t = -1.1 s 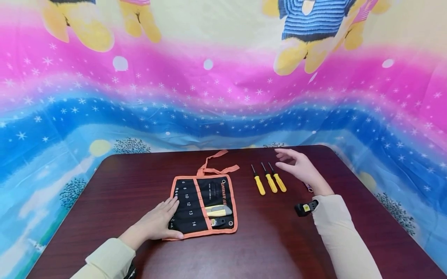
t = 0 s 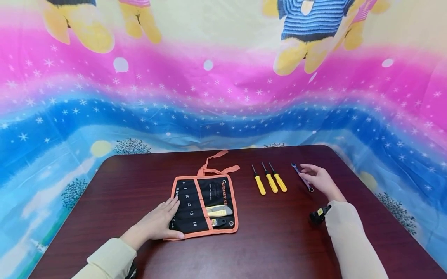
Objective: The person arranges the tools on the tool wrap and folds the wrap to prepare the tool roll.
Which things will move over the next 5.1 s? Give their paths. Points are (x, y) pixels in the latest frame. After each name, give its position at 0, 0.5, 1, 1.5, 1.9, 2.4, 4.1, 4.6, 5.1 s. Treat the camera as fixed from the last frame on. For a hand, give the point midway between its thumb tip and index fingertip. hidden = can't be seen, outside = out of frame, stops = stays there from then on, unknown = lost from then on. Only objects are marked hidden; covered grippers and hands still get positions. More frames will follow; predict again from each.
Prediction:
silver combination wrench: (302, 177) (302, 177) (302, 177) (300, 177) (299, 178) (297, 174) (253, 164) (243, 172) (234, 181)
right hand: (304, 170) (307, 177) (308, 183) (308, 187) (309, 188) (308, 183) (270, 170) (260, 176) (250, 183)

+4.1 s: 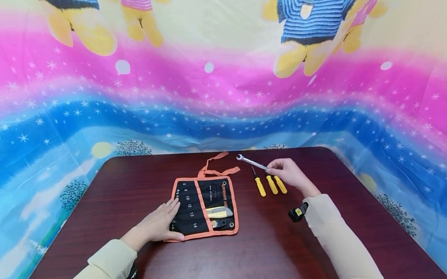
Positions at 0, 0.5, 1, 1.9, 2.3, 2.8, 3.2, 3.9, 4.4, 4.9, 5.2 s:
silver combination wrench: (254, 164) (243, 170) (234, 180) (225, 196) (223, 199) (221, 202) (218, 202) (214, 203) (212, 204) stops
right hand: (270, 172) (260, 177) (250, 184) (240, 196) (237, 198) (236, 200) (233, 200) (230, 201) (222, 203) (217, 204) (214, 203)

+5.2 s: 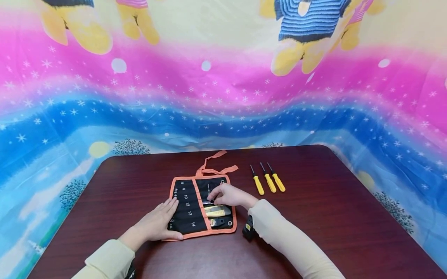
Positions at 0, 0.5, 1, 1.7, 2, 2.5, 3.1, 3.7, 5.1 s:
right hand: (213, 202) (212, 201) (221, 188) (251, 166) (263, 163) (275, 166) (280, 172) (280, 179) (282, 179)

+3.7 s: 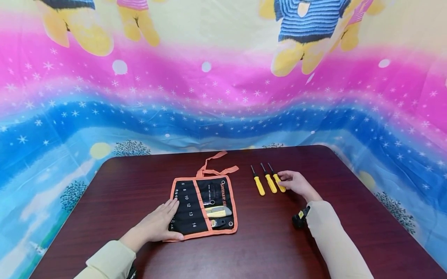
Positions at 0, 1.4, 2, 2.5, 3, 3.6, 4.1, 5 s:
yellow-handled screwdriver: (277, 179) (277, 175) (269, 167) (258, 163) (247, 165) (236, 175) (229, 183) (224, 192)
right hand: (281, 179) (283, 179) (277, 173) (267, 169) (257, 172) (246, 180) (238, 186) (234, 194)

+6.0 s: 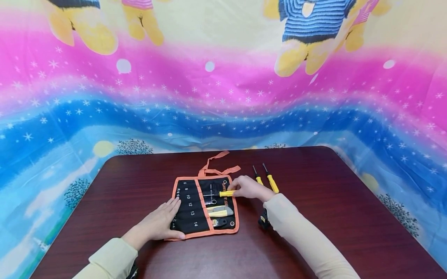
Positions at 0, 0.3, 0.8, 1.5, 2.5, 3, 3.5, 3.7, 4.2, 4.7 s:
yellow-handled screwdriver: (222, 194) (219, 193) (213, 194) (212, 194) stops
right hand: (232, 194) (228, 193) (221, 193) (219, 195) (214, 193) (214, 193) (220, 182) (224, 178) (238, 167) (255, 163)

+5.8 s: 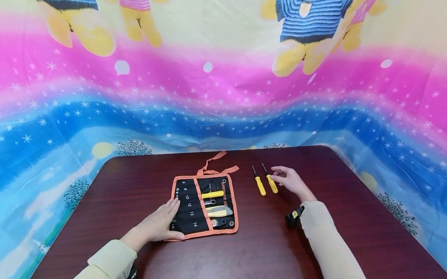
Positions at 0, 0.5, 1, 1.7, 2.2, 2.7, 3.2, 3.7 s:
yellow-handled screwdriver: (270, 180) (270, 180) (269, 180) (269, 179) (269, 178) (264, 173) (254, 170) (242, 171)
right hand: (274, 173) (274, 178) (272, 181) (274, 183) (274, 183) (270, 178) (262, 175) (252, 176)

